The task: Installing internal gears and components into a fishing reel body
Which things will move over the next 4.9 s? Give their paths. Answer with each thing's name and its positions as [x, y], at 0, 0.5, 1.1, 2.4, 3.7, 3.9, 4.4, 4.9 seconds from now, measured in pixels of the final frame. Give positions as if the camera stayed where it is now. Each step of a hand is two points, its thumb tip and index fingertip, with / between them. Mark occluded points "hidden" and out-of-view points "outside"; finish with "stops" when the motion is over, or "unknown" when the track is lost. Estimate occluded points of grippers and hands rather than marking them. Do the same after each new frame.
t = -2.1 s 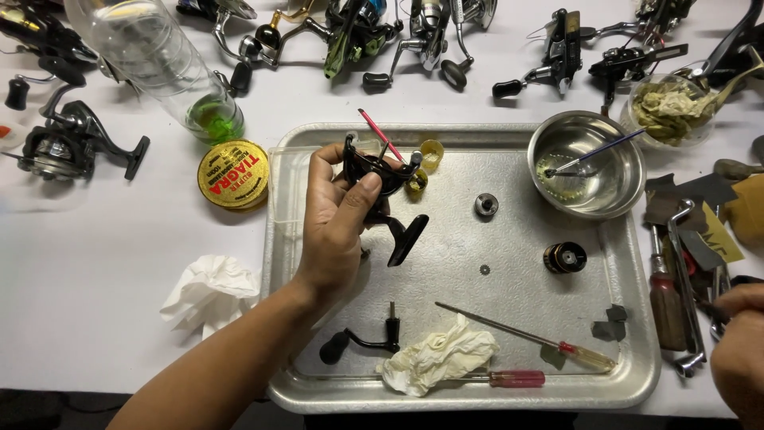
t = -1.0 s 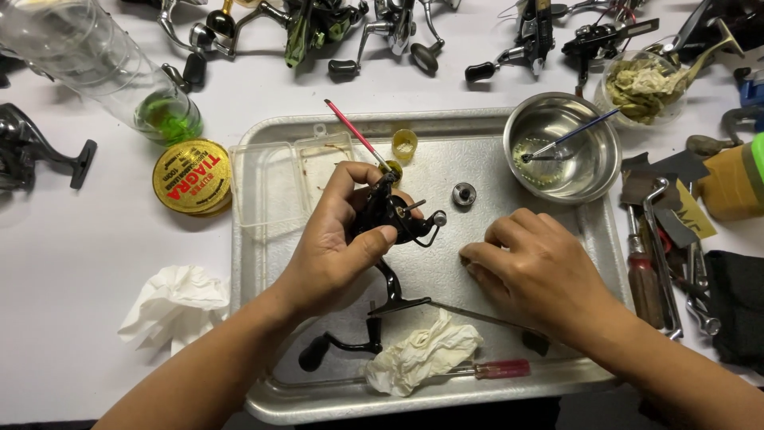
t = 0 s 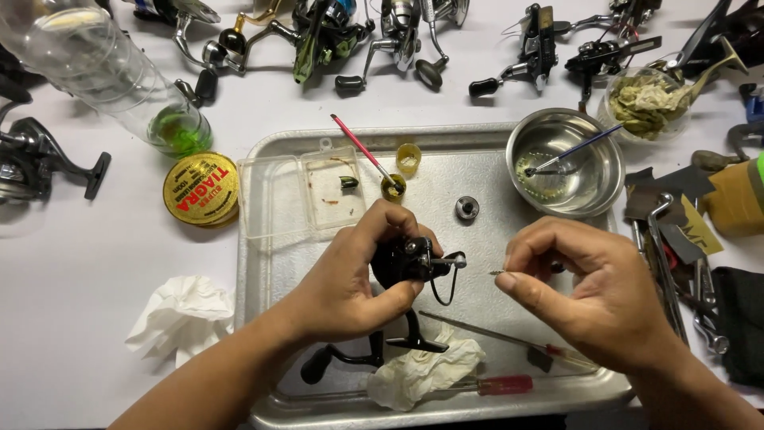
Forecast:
black fishing reel body: [401, 262] [405, 273] [409, 281] [377, 227] [404, 264] stops
small toothed metal washer: [497, 274] [510, 291] [469, 287] hidden hidden hidden hidden hidden
black and gold spool: [556, 265] [556, 265] [556, 265] [556, 265] [483, 272] [461, 275] [460, 278] [463, 266]
left hand: [420, 282]/[412, 242] [422, 296]/[419, 258] [420, 304]/[429, 264] [386, 242]/[372, 198] [418, 287]/[416, 244] [419, 292]/[419, 246] [418, 296]/[422, 247] [424, 292]/[424, 243]
right hand: [498, 279]/[513, 281] [515, 294]/[533, 294] [469, 303]/[508, 274] [538, 220]/[540, 198] [483, 307]/[491, 257] [458, 304]/[464, 264] [453, 305]/[458, 269] [459, 298]/[469, 246]

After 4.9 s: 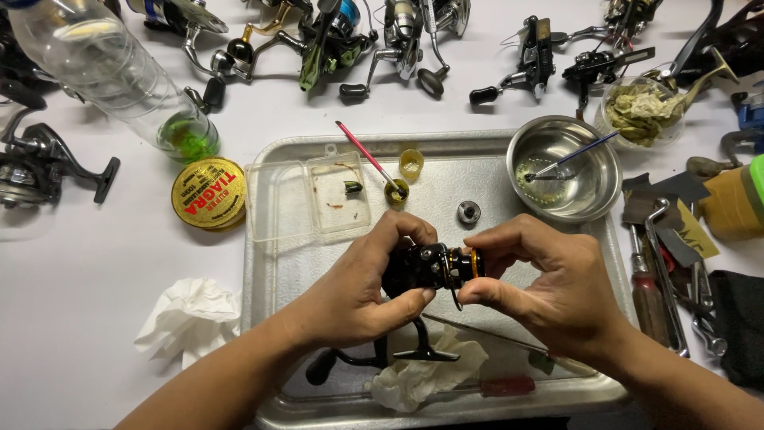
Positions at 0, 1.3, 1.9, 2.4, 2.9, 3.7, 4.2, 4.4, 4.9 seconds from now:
black and gold spool: [466, 266] [455, 265] [445, 259] [441, 269] [437, 260] [444, 269] stops
round black drag knob: [468, 213] [468, 213] [465, 214] [473, 227] [485, 245] [466, 267] [462, 267] [460, 266] [457, 271]
left hand: [428, 292]/[427, 244] [436, 294]/[433, 250] [421, 273]/[426, 234] [429, 288]/[428, 251] [416, 263]/[423, 239] [430, 272]/[426, 256] [432, 274]/[426, 257] [430, 271]/[426, 254] [436, 278]/[431, 260]
right hand: [461, 297]/[471, 247] [468, 278]/[465, 255] [482, 207]/[473, 206] [470, 218]/[466, 216] [481, 265]/[468, 234] [459, 289]/[473, 266] [458, 299]/[471, 269] [466, 280]/[470, 271] [464, 278]/[464, 272]

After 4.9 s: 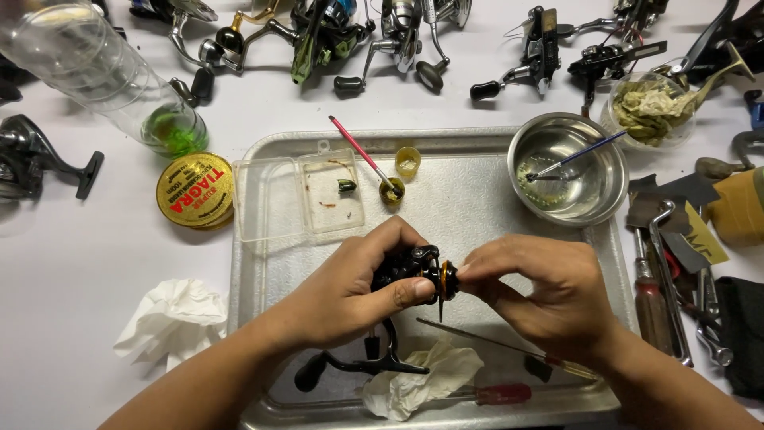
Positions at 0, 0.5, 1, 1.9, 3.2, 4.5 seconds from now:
black fishing reel body: [403, 270] [405, 272] [404, 264] [406, 269] [405, 267] [411, 284]
black and gold spool: [439, 281] [440, 287] [438, 276] [442, 281] [442, 281] [448, 295]
round black drag knob: [452, 279] [453, 286] [453, 275] [456, 281] [455, 281] [459, 297]
right hand: [460, 285]/[460, 279] [457, 294]/[463, 279] [462, 278]/[459, 262] [455, 296]/[461, 266] [455, 285]/[459, 270] [458, 307]/[462, 283]

